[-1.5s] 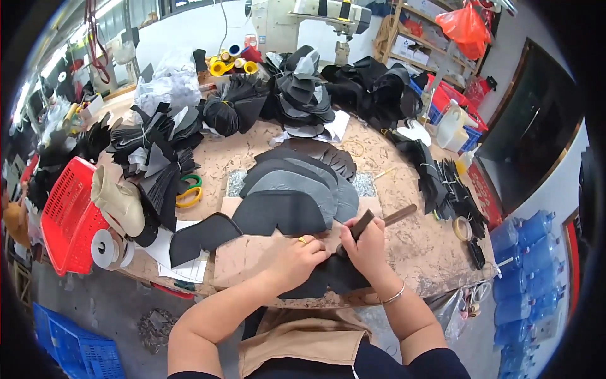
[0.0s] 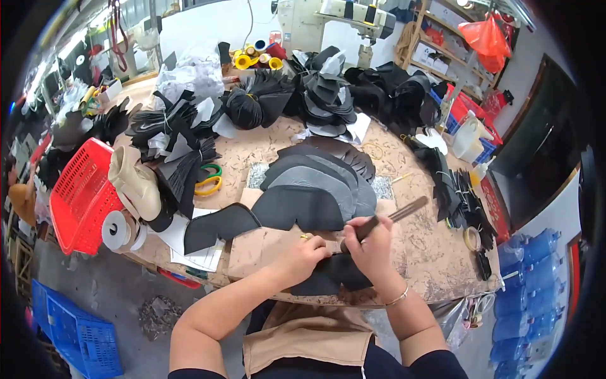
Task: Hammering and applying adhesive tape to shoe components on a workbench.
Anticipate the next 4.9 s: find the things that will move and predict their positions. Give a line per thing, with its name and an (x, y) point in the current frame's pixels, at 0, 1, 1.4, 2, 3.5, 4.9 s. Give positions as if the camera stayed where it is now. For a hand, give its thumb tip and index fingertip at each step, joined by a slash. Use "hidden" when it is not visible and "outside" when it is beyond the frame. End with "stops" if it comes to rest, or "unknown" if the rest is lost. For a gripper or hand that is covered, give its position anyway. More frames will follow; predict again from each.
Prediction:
hammer with wooden handle: (377, 223) (368, 227) (364, 225) (353, 226) (352, 224) (385, 232)
black notched leather shoe piece: (329, 274) (324, 276) (322, 275) (324, 274) (324, 274) (341, 286)
left hand: (318, 257)/(326, 254) (308, 260)/(314, 256) (305, 260)/(311, 256) (304, 264)/(310, 258) (297, 270)/(304, 261) (325, 263)/(340, 255)
right hand: (346, 229)/(351, 229) (333, 232)/(338, 231) (329, 231)/(334, 230) (318, 233)/(323, 232) (314, 231)/(319, 229) (354, 233)/(360, 233)

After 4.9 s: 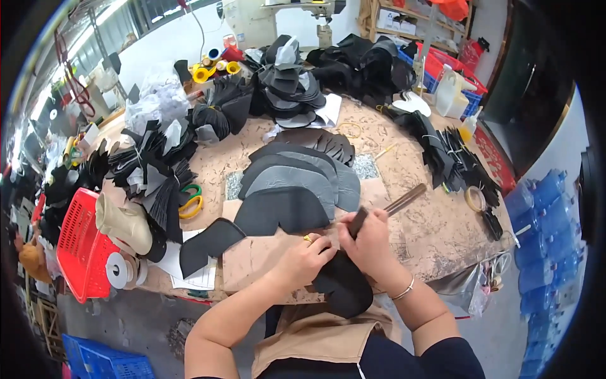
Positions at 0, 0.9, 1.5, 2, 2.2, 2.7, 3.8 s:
hammer with wooden handle: (371, 217) (365, 215) (374, 209) (360, 216) (362, 213) (361, 214) (342, 214)
left hand: (320, 260)/(333, 249) (316, 259)/(326, 252) (312, 262)/(323, 250) (315, 259)/(324, 249) (311, 259)/(319, 253) (308, 262)/(315, 256) (306, 267)/(309, 260)
right hand: (339, 226)/(345, 224) (335, 223)/(339, 219) (341, 217)/(345, 217) (329, 223)/(336, 220) (327, 224)/(333, 221) (328, 223)/(333, 222) (313, 225)/(318, 224)

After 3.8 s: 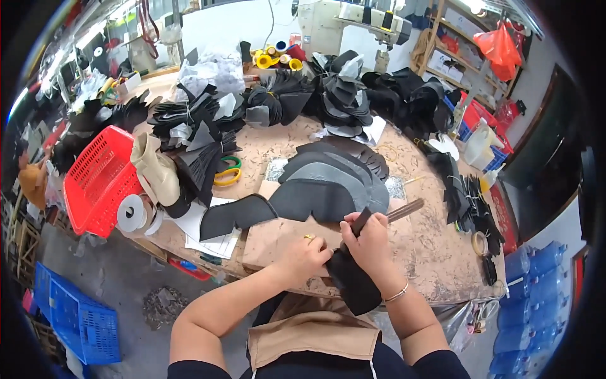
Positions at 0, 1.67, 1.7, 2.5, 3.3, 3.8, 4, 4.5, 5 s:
hammer with wooden handle: (373, 220) (380, 215) (379, 214) (363, 230) (387, 231) (412, 238) (412, 253) stops
black notched leather shoe piece: (352, 280) (351, 278) (351, 278) (346, 286) (353, 278) (343, 277) (274, 205) (223, 206) (223, 206)
black notched leather shoe piece: (312, 200) (312, 200) (312, 200) (312, 200) (312, 200) (312, 200) (312, 200) (324, 203) (326, 185)
left hand: (322, 262)/(326, 256) (331, 293)/(341, 281) (331, 293)/(341, 280) (314, 268)/(320, 257) (330, 294)/(339, 282) (330, 273)/(341, 261) (233, 219)/(236, 205) (329, 212)/(336, 195) (354, 170)/(363, 167)
right hand: (345, 223)/(350, 223) (353, 210)/(357, 206) (355, 208)/(358, 203) (329, 236)/(335, 235) (362, 229)/(361, 228) (396, 230)/(403, 225) (396, 247)/(405, 240) (391, 249)/(406, 240) (390, 252)/(405, 241)

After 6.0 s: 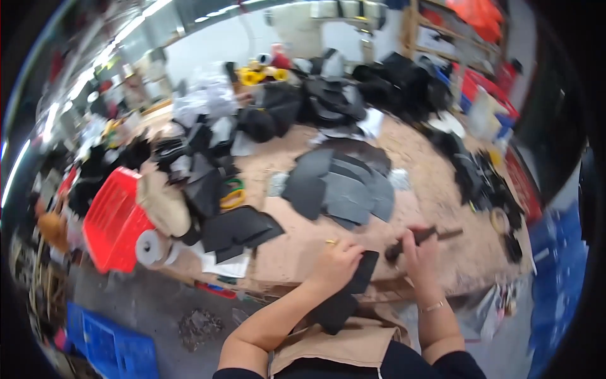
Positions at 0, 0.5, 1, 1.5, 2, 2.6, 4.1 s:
hammer with wooden handle: (421, 238) (416, 245) (426, 249) (424, 239) (413, 238) (413, 236) (412, 227)
left hand: (358, 257)/(361, 250) (368, 263)/(374, 256) (363, 264)/(374, 257) (362, 268)/(373, 260) (364, 267)/(373, 259) (355, 262)/(366, 257) (346, 265)/(362, 256)
right hand: (407, 234)/(406, 232) (393, 247)/(394, 246) (403, 250)/(406, 250) (396, 242)/(400, 239) (386, 241)/(389, 239) (388, 238)/(390, 237) (384, 234)/(385, 232)

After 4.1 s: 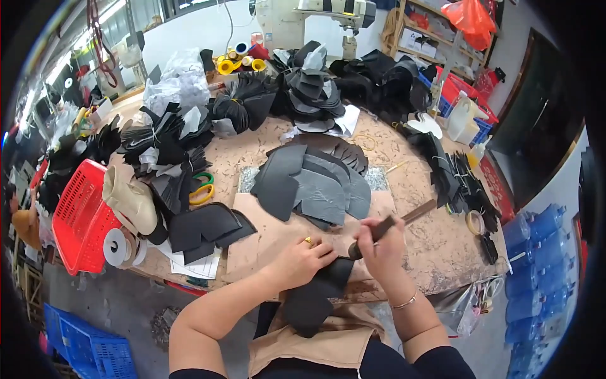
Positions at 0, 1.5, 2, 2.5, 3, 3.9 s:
hammer with wooden handle: (387, 226) (367, 222) (363, 222) (360, 222) (358, 223) (353, 225)
left hand: (318, 263)/(334, 254) (316, 262)/(324, 256) (317, 263)/(325, 255) (312, 266)/(319, 257) (308, 266)/(316, 258) (306, 265)/(311, 254)
right hand: (358, 232)/(359, 230) (340, 227)/(345, 225) (333, 229)/(337, 229) (330, 230)/(336, 230) (328, 231)/(333, 230) (322, 232)/(327, 231)

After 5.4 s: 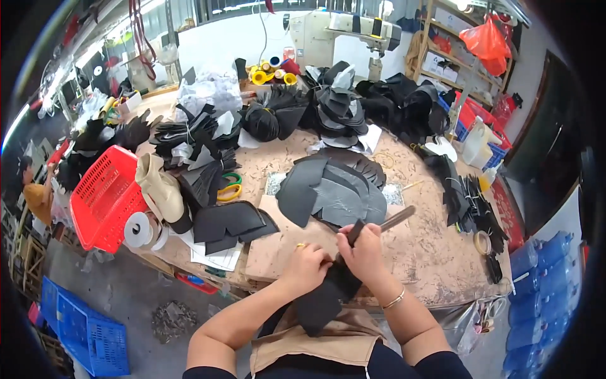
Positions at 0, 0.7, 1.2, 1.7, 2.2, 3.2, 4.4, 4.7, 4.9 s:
hammer with wooden handle: (367, 228) (396, 238) (401, 232) (396, 225) (386, 230) (410, 233) (398, 247) stops
black notched leather shoe piece: (327, 296) (338, 279) (337, 279) (333, 279) stops
left hand: (324, 262)/(327, 257) (338, 262)/(347, 257) (340, 261)/(348, 255) (333, 260)/(344, 257) (333, 260)/(341, 257) (331, 262)/(336, 259) (335, 258)/(340, 252) stops
right hand: (339, 235)/(343, 236) (373, 241)/(377, 239) (370, 231)/(373, 231) (368, 227)/(372, 226) (359, 231)/(363, 231) (392, 225)/(394, 224) (378, 247)/(385, 243) stops

